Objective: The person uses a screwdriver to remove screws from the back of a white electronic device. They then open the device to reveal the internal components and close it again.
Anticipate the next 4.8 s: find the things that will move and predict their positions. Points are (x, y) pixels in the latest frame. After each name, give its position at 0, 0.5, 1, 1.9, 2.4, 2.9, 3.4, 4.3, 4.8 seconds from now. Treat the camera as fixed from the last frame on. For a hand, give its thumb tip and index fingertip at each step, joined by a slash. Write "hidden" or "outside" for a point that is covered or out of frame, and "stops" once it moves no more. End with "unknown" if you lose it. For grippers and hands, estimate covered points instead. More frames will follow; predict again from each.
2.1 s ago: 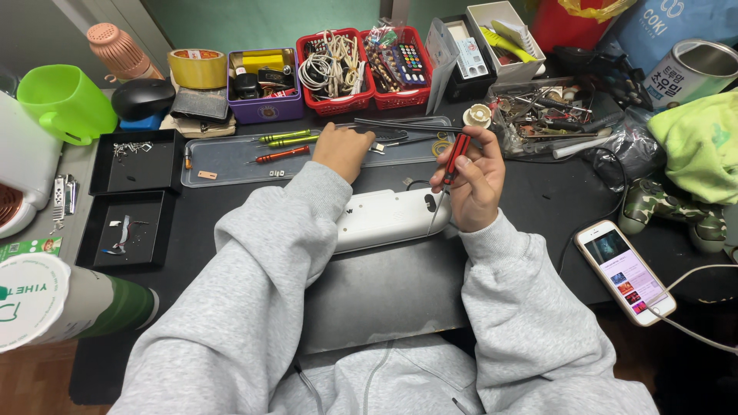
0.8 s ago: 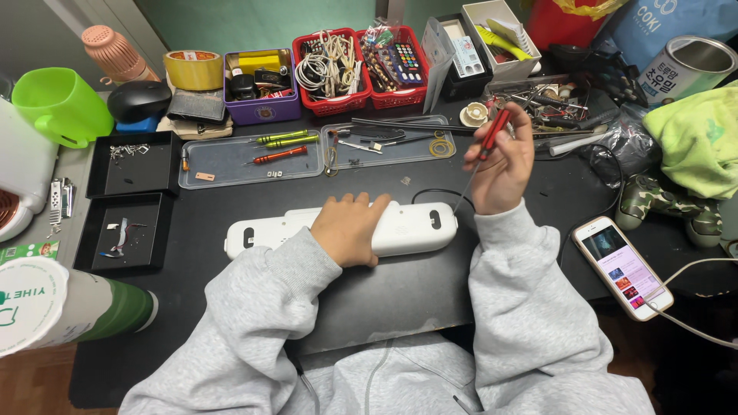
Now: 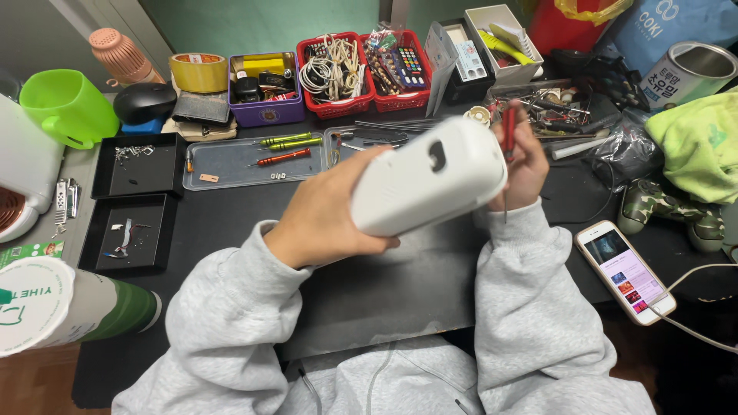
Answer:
white vacuum sealer: (421, 182) (324, 147) (347, 172) (347, 191) (349, 187) (347, 192) (354, 198) (357, 205) (359, 209)
red-handled screwdriver: (509, 145) (472, 152) (408, 196) (390, 195) (393, 199) (396, 202) hidden hidden (413, 192)
left hand: (397, 244)/(392, 148) (350, 154)/(327, 127) (361, 156)/(339, 144) (344, 161)/(325, 153) (327, 166)/(310, 152) (327, 171)/(309, 156) (322, 197)/(323, 165) (313, 192)/(327, 174) (304, 189)/(329, 174)
right hand: (519, 129)/(514, 104) (485, 137)/(474, 110) (391, 214)/(405, 179) (384, 243)/(372, 176) (396, 222)/(377, 179) (386, 234)/(372, 187) (398, 215)/(376, 187) (386, 199)/(384, 198) (388, 197)/(377, 181)

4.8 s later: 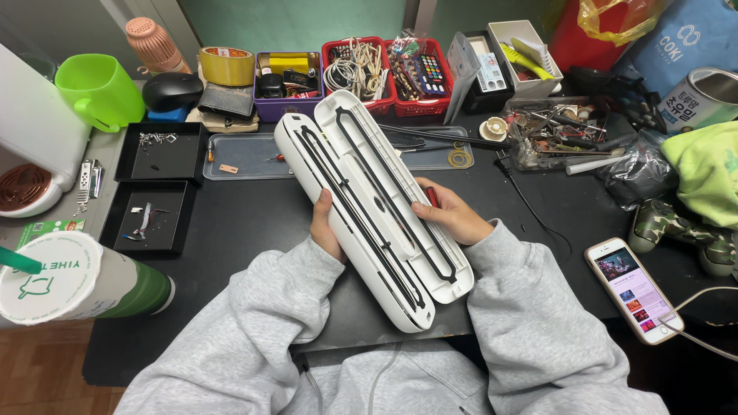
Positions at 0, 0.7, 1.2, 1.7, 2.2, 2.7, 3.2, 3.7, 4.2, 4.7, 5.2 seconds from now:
red-handled screwdriver: (431, 197) (434, 197) (435, 197) (438, 196) (438, 197) (436, 197) (438, 199) (445, 203) stops
right hand: (407, 200)/(396, 184) (412, 201)/(396, 187) (411, 201)/(396, 186) (410, 201)/(397, 180) (410, 200)/(396, 179) (411, 201)/(397, 184) (409, 203)/(397, 181) (411, 205)/(401, 177) (410, 203)/(404, 175) (411, 202)/(407, 174) (412, 201)/(402, 177)

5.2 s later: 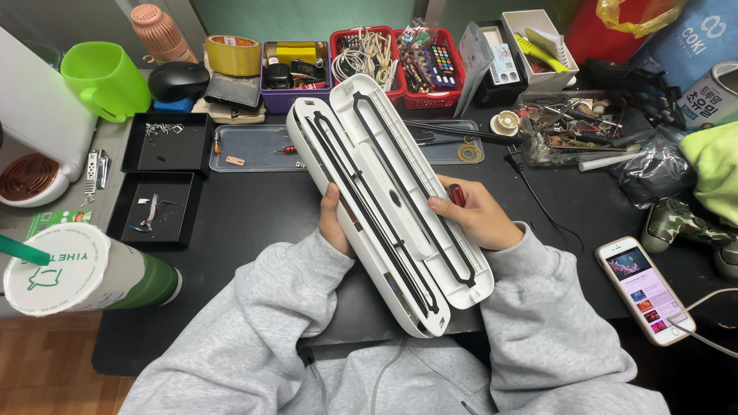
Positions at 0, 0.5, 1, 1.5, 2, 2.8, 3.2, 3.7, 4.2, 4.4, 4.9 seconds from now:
white vacuum sealer: (389, 204) (385, 205) (387, 203) (389, 209) (387, 225) (391, 246) (392, 246) (393, 244) (391, 238) stops
red-handled screwdriver: (457, 196) (451, 191) (452, 190) (451, 191) (448, 199) (443, 214) (445, 214) (449, 207) (463, 211) stops
left hand: (330, 182)/(361, 170) (325, 178)/(354, 172) (336, 180)/(347, 183) (339, 197)/(306, 153) (346, 219)/(341, 168) (360, 271)/(385, 238) (370, 274)/(385, 236) (372, 274)/(382, 233) stops
right hand: (421, 196)/(411, 171) (420, 193)/(406, 175) (422, 192)/(410, 174) (422, 194)/(408, 178) (420, 205)/(405, 191) (411, 226)/(394, 214) (414, 224)/(395, 210) (425, 214)/(406, 201) (438, 230)/(428, 208) stops

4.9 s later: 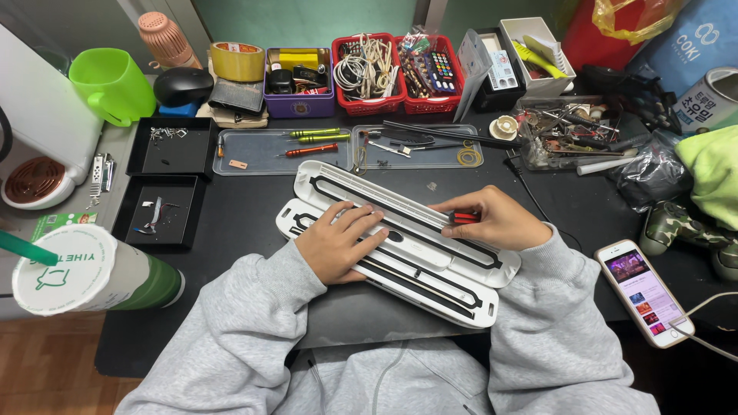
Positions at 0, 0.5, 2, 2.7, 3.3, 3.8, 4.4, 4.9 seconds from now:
white vacuum sealer: (394, 242) (395, 243) (367, 204) stops
red-handled screwdriver: (465, 218) (466, 221) (509, 195) (483, 210) (480, 212) (481, 210) (490, 231) (454, 251)
left hand: (374, 279)/(383, 233) (378, 279)/(386, 234) (350, 239)/(359, 197) (350, 239)/(359, 196) (349, 241)/(360, 197) (349, 239)/(360, 197) (356, 237)/(351, 220) (357, 232)/(355, 216)
right hand: (442, 235)/(433, 213) (446, 236)/(435, 214) (478, 199)/(483, 172) (456, 210)/(468, 179) (458, 206)/(469, 185) (458, 205)/(470, 182) (458, 220)/(470, 196) (431, 242)/(427, 229)

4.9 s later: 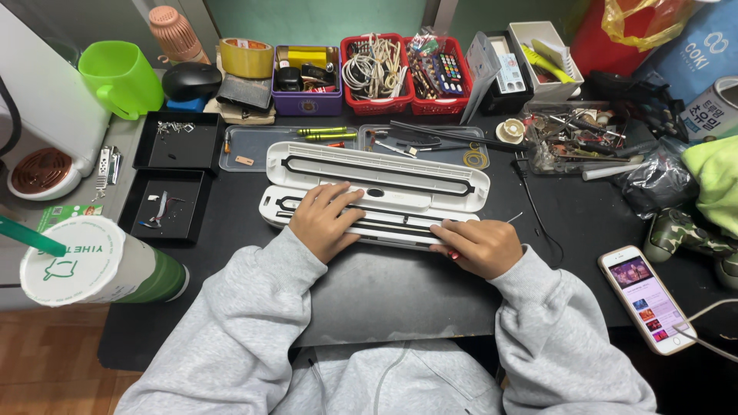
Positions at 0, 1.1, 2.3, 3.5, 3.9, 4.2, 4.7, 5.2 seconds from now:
white vacuum sealer: (374, 199) (391, 189) (391, 193) stops
red-handled screwdriver: (459, 252) (474, 243) (497, 249) (505, 235) stops
left hand: (361, 231)/(360, 215) (346, 216)/(316, 168) (314, 208)/(288, 177) (320, 245)/(292, 201) stops
right hand: (436, 243)/(433, 229) (450, 233)/(446, 222) (472, 237)/(481, 232) (477, 231)/(498, 216) (480, 231)/(502, 214) stops

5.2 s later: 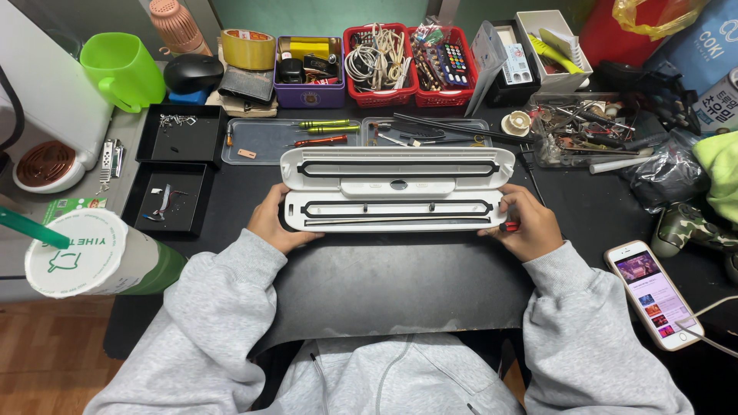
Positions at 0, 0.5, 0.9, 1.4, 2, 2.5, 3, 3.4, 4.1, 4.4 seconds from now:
white vacuum sealer: (397, 191) (398, 191) (398, 191) (399, 191) (399, 194) (397, 201) (398, 208) stops
red-handled screwdriver: (510, 227) (513, 228) (516, 223) (506, 178) (511, 185) (511, 192) (516, 205) (513, 220) (515, 192) (502, 185)
right hand: (480, 228)/(506, 212) (481, 226)/(508, 213) (481, 235)/(514, 173) (475, 183)/(487, 143) (480, 184)/(498, 158) (490, 184)/(502, 168) (488, 193)/(498, 182) (484, 216)/(501, 200) (530, 194)/(519, 175) (509, 191)/(505, 179)

